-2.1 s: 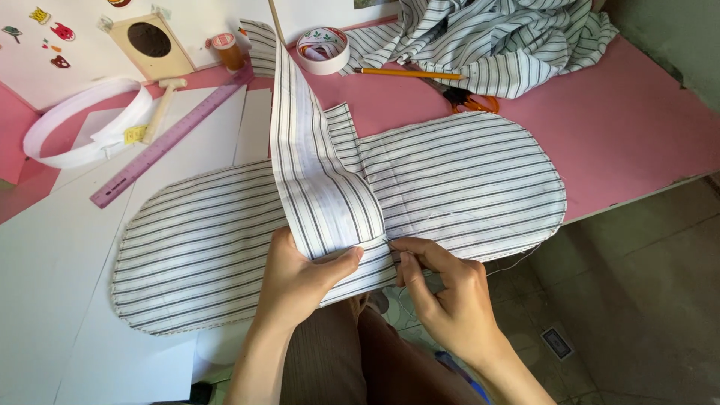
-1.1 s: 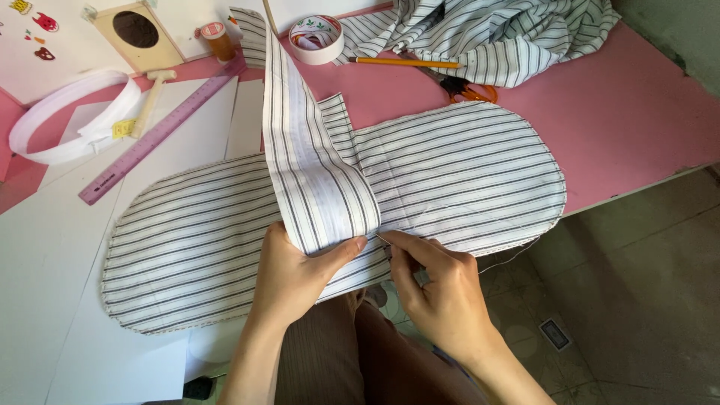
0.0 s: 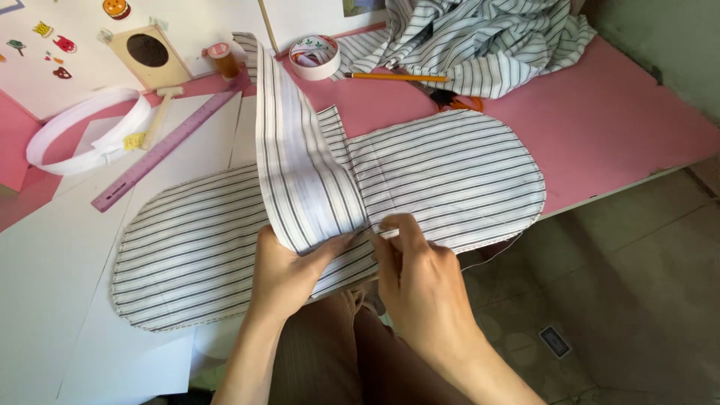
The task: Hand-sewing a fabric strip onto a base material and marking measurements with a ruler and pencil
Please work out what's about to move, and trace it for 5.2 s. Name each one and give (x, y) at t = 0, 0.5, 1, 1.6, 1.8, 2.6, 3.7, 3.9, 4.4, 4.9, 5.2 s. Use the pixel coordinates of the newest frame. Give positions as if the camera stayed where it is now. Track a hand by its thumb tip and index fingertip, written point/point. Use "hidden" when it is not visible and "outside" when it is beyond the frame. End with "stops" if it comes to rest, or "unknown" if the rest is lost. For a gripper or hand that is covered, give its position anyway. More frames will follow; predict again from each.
striped fabric base with rounded ends: (366, 205) (366, 204) (366, 205) (362, 201) (359, 203) (356, 206) (365, 217) stops
sewing needle with white thread: (372, 231) (369, 228) (440, 174) (368, 225) (364, 226) (371, 229) (568, 60) (661, 59) (565, 128) (409, 238) (409, 238)
left hand: (355, 232)/(347, 215) (344, 242)/(325, 258) (355, 256)/(355, 245) (360, 249)/(353, 229) (358, 243)/(347, 215) (355, 244)/(347, 212) (358, 257)/(344, 229) (361, 259)/(347, 221) (353, 255)/(346, 222) stops
right hand: (375, 242)/(377, 230) (378, 250)/(376, 260) (436, 188)/(429, 185) (374, 225)/(363, 226) (363, 211)/(363, 210) (371, 200)/(368, 206) (572, 64)/(576, 75) (663, 66)/(644, 74) (401, 212)/(383, 206) (440, 180)/(420, 182) (500, 148)/(483, 146)

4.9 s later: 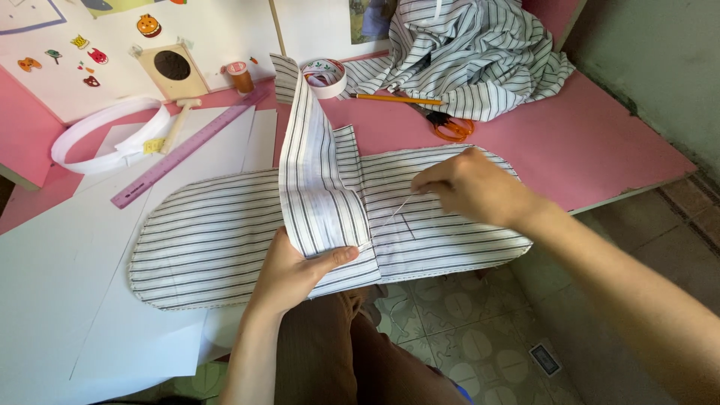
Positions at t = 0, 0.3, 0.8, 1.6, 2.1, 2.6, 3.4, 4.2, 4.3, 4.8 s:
sewing needle with white thread: (407, 226) (407, 226) (407, 226) (407, 226) (473, 182) (558, 80) (370, 243) (365, 236) (364, 236) (358, 237)
right hand: (432, 189)/(415, 190) (485, 164)/(470, 162) (553, 124)/(544, 126) (665, 59)/(654, 54) (477, 179)/(469, 170) (542, 95)/(536, 92) (380, 253)/(371, 246) stops

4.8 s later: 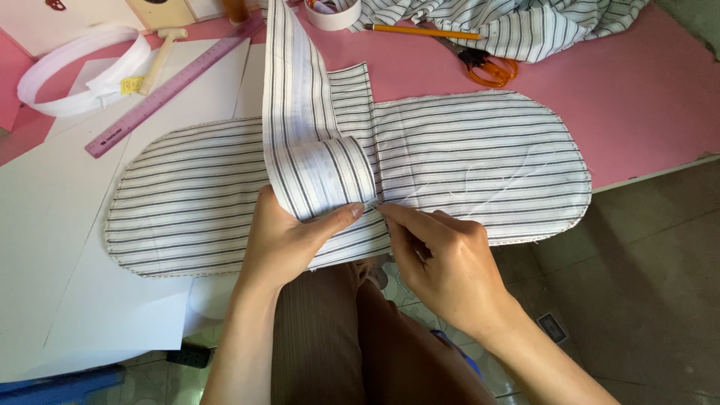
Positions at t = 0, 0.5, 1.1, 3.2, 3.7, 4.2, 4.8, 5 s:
striped fabric strip with zipper: (304, 133) (306, 136) (285, 130) hidden hidden (271, 178) (286, 140) (284, 132)
striped fabric base with rounded ends: (375, 178) (377, 179) (364, 178) hidden hidden (358, 170) (364, 151) (361, 151)
sewing needle with white thread: (375, 206) (373, 204) (357, 204) (360, 213) (358, 218) (353, 208) (362, 178) (360, 176)
left hand: (368, 215)/(352, 180) (362, 214)/(346, 204) (354, 204)/(338, 181) unknown
right hand: (401, 223)/(385, 214) (397, 226)/(395, 236) (367, 214)/(361, 200) (388, 170)/(385, 181) (376, 178)/(378, 184) (361, 182)/(356, 186) (361, 179)/(365, 170) (358, 180)/(358, 169)

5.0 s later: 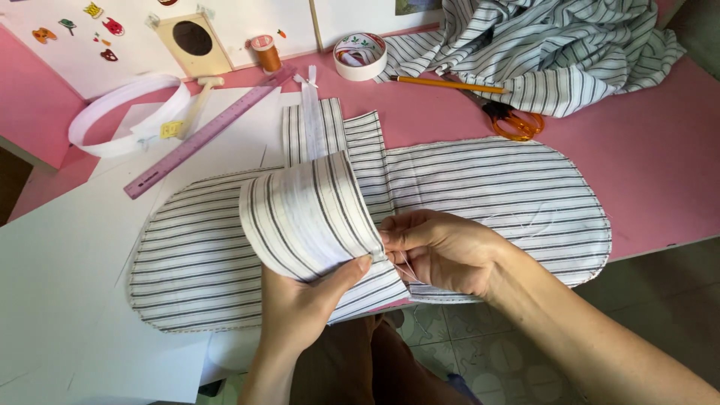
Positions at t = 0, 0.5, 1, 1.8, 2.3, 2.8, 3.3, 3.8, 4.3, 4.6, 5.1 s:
striped fabric base with rounded ends: (387, 223) (384, 226) (379, 227) (375, 229) (377, 228) (375, 227) (379, 229) stops
sewing needle with white thread: (384, 243) (382, 242) (381, 242) (376, 245) (377, 246) (375, 231) (382, 252) (376, 256) (375, 255) (374, 255) (379, 251)
left hand: (367, 261)/(354, 234) (363, 258)/(344, 220) (361, 262)/(333, 214) (358, 262)/(333, 212) (357, 259)/(327, 202) (360, 270)/(343, 215) (362, 257)/(339, 217) (360, 256)/(339, 222) (360, 256)/(338, 220) (360, 255)/(336, 218) (362, 259)/(347, 243)
right hand: (381, 244)/(382, 232) (380, 237)/(378, 236) (377, 235)/(372, 237) (375, 251)/(362, 251) (378, 252)/(368, 260) (378, 231)/(368, 228) (398, 262)/(384, 259) (389, 263)/(382, 256) (388, 263)/(381, 256) (388, 264)/(381, 257) (390, 262)/(398, 279)

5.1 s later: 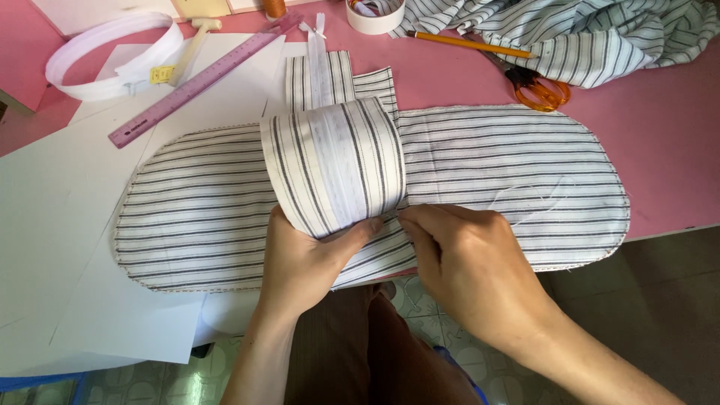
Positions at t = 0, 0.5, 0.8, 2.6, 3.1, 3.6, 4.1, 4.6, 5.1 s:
striped fabric strip with zipper: (333, 152) (321, 150) (314, 148) hidden hidden hidden (315, 164) (311, 157) (306, 151)
sewing needle with white thread: (397, 213) (377, 207) (381, 211) (433, 243) (422, 239) (408, 235) (391, 206) (394, 205) (389, 201)
left hand: (379, 220)/(364, 201) (356, 221)/(348, 204) (360, 218)/(342, 191) unknown
right hand: (409, 225)/(417, 243) (389, 226)/(388, 219) (394, 221)/(390, 225) (439, 241)/(433, 239) (426, 241)/(423, 242) (411, 236)/(406, 236) (394, 206)/(392, 192) (393, 196)/(388, 193) (392, 198)/(394, 193)

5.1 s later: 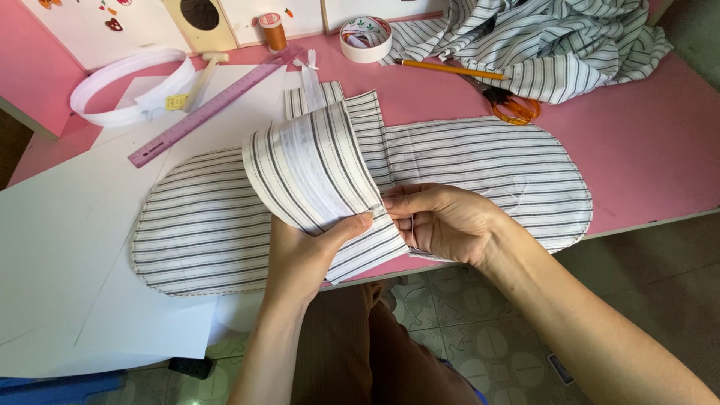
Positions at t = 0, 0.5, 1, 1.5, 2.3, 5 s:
striped fabric strip with zipper: (309, 163) (312, 160) (315, 157) (318, 162) (318, 162) (338, 168)
striped fabric base with rounded ends: (382, 196) (384, 196) (383, 199) (385, 206) (375, 210) (398, 207)
sewing needle with white thread: (381, 205) (388, 210) (385, 181) (366, 214) (365, 218) hidden
left hand: (371, 228)/(338, 171) (373, 222)/(337, 170) (366, 223)/(332, 170) (369, 218)/(354, 204) (346, 211)/(336, 253) (377, 224)/(366, 215)
right hand: (384, 202)/(386, 199) (390, 216)/(389, 229) (399, 186)/(386, 192) (378, 216)/(376, 214) (371, 224)/(374, 218) unknown

